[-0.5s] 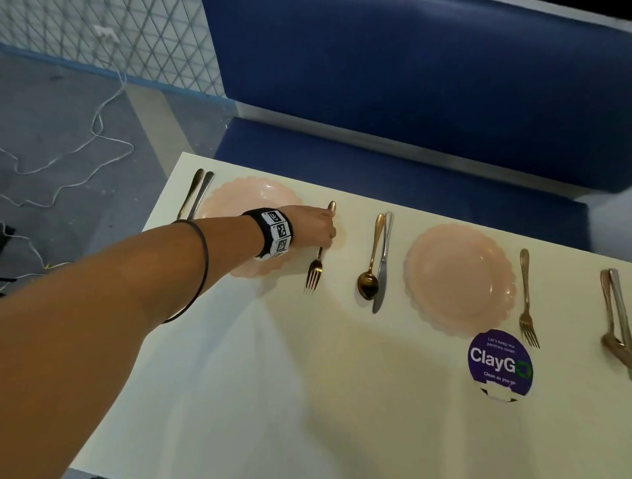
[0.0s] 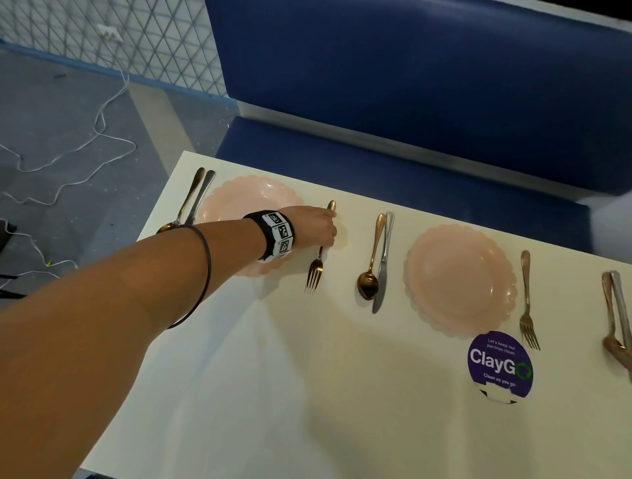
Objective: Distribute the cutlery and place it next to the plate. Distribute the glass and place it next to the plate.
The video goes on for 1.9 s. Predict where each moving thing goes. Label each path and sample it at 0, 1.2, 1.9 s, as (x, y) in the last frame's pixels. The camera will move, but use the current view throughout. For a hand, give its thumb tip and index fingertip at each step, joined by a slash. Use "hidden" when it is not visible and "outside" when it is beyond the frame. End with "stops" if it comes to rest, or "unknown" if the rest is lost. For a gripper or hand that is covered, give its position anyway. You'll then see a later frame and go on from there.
left hand: (310, 237)/(318, 240) outside outside
right hand: (445, 260)/(400, 263) outside outside

